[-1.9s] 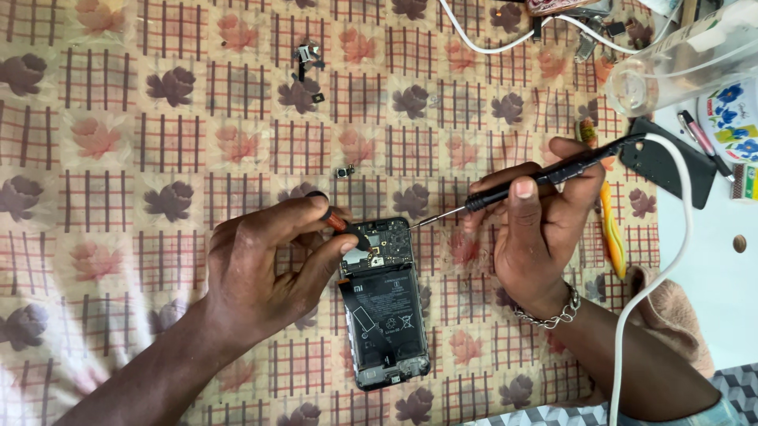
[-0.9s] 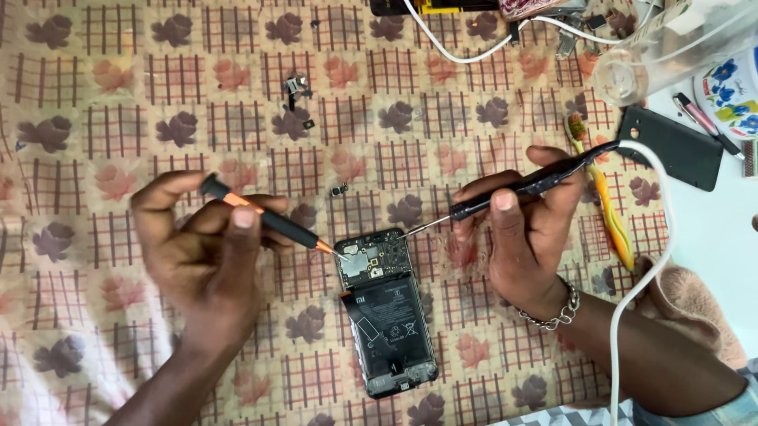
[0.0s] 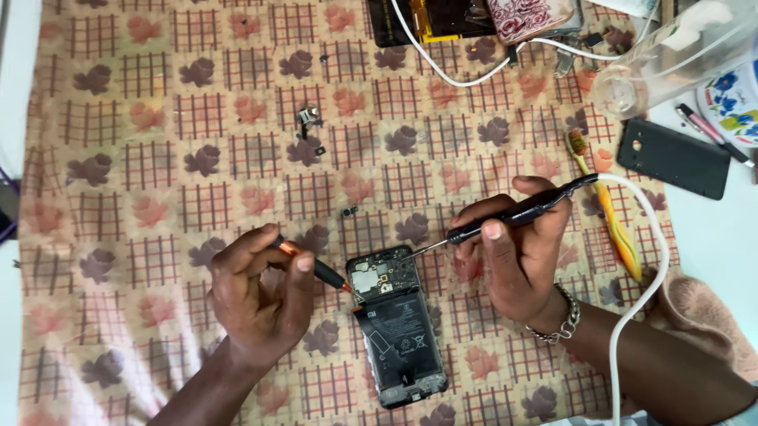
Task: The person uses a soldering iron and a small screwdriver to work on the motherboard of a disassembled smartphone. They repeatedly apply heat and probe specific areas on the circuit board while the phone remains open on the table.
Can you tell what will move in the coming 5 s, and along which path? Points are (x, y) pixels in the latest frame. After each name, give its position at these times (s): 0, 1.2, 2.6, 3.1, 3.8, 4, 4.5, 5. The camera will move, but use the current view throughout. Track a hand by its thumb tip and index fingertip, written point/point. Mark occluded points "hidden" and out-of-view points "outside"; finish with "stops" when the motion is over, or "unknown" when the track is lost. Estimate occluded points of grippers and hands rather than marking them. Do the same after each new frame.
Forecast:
black soldering iron with white cord: (503, 218) (509, 217) (506, 215) (505, 215) (504, 216) (504, 216) (515, 214) (510, 203)
small orange and black screwdriver: (314, 265) (318, 276) (323, 246) (328, 245) (322, 243) (326, 246) (329, 248) (329, 252)
left hand: (304, 248)/(268, 222) (317, 277)/(301, 261) (315, 246)/(286, 230) (324, 249)/(299, 233) (313, 242)/(291, 214) (319, 250)/(303, 221) (349, 260)/(312, 222) (349, 264)/(278, 242)

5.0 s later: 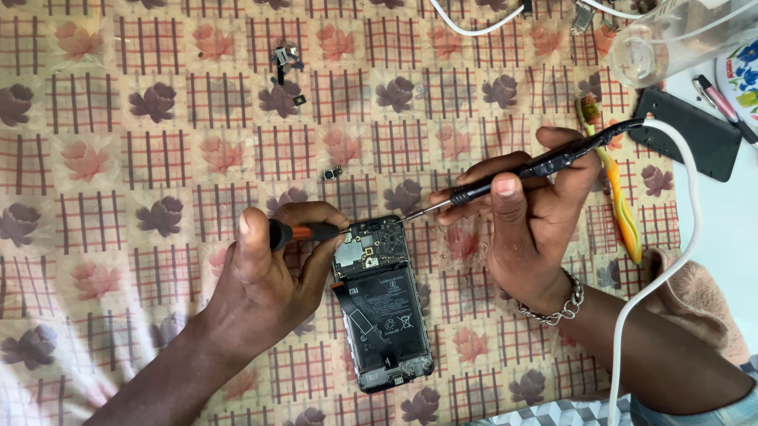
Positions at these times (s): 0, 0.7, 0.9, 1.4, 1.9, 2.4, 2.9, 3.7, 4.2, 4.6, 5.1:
left hand: (335, 243)/(248, 224) (333, 241)/(248, 206) (335, 240)/(248, 206) (334, 240)/(252, 204) (329, 239)/(252, 184) (330, 238)/(255, 187) (331, 237)/(265, 180) (332, 238)/(265, 178) (330, 237)/(259, 181) (332, 238)/(260, 178) (333, 238)/(273, 180)
right hand: (508, 185)/(538, 143) (507, 184)/(535, 142) (505, 184)/(535, 141) (507, 187)/(537, 148) (504, 189)/(535, 150) (503, 189)/(533, 150) (501, 192)/(531, 153) (509, 197)/(543, 160) (503, 194)/(534, 153) stops

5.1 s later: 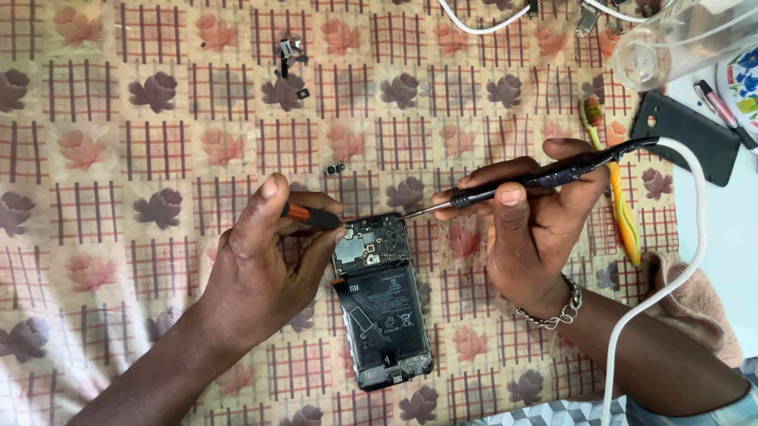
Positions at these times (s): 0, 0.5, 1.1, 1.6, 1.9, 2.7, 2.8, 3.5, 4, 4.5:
small orange and black screwdriver: (313, 217) (312, 216) (311, 211) (304, 205) (307, 209) (314, 202) (313, 201) (318, 199) stops
left hand: (336, 235)/(280, 175) (335, 236)/(277, 177) (331, 229)/(270, 167) (328, 224)/(251, 147) (335, 230)/(252, 154) (340, 218)/(266, 151) (336, 219)/(251, 143) (351, 223)/(251, 132) (353, 225)/(256, 132) (354, 222)/(265, 128)
right hand: (509, 190)/(542, 155) (508, 193)/(539, 155) (508, 196)/(536, 158) (507, 192)/(536, 156) (507, 198)/(534, 160) (514, 192)/(534, 160) (516, 189)/(536, 156) (524, 183)/(547, 146) stops

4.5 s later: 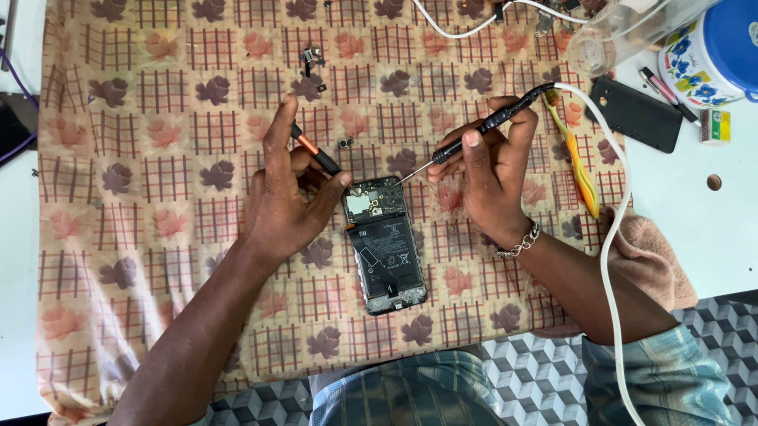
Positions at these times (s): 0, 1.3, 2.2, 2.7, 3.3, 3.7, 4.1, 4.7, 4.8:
black soldering iron with white cord: (478, 131) (469, 134) (462, 128) (467, 128) (464, 132) (463, 129) (457, 135) (471, 132) (473, 132)
left hand: (345, 176)/(276, 100) (345, 180)/(288, 103) (349, 184)/(296, 106) (348, 183)/(297, 107) (352, 187)/(297, 107) (352, 188)/(296, 105) stops
right hand: (472, 134)/(489, 106) (467, 136)/(481, 110) (466, 123)/(472, 98) (468, 126)/(477, 97) (467, 129)/(473, 101) (464, 128)/(470, 98) (460, 133)/(463, 101) (471, 131)/(479, 100) (472, 130)/(481, 100)

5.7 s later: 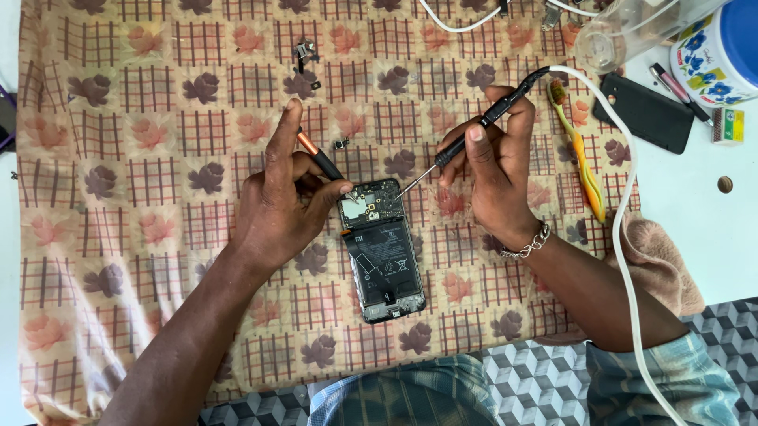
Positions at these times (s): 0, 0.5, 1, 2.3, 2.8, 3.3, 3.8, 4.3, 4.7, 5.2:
right hand: (477, 128)/(487, 97) (478, 128)/(486, 97) (475, 128)/(484, 91) (472, 126)/(516, 75) (476, 119)/(506, 67) (470, 117)/(498, 71) (478, 118)/(514, 64) stops

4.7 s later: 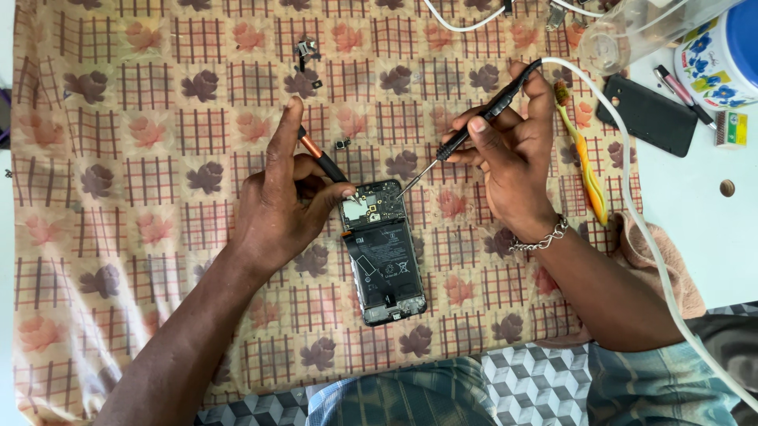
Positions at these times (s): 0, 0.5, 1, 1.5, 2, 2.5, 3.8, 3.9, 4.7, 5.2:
small orange and black screwdriver: (322, 157) (322, 156) (321, 156) (322, 158) (322, 156) (323, 156) (324, 163) (325, 164) (331, 173) (333, 171)
left hand: (349, 192)/(287, 104) (349, 193)/(290, 105) (349, 193)/(292, 105) (351, 195)/(291, 108) (351, 195)/(299, 107) (351, 193)/(294, 106) (347, 190)/(274, 115) (346, 190)/(276, 117) (353, 196)/(290, 132) (355, 197)/(295, 131)
right hand: (476, 117)/(513, 62) (474, 122)/(515, 59) (470, 125)/(522, 72) (472, 127)/(523, 74) (471, 122)/(514, 64) (472, 126)/(521, 74) (473, 133)/(529, 80) stops

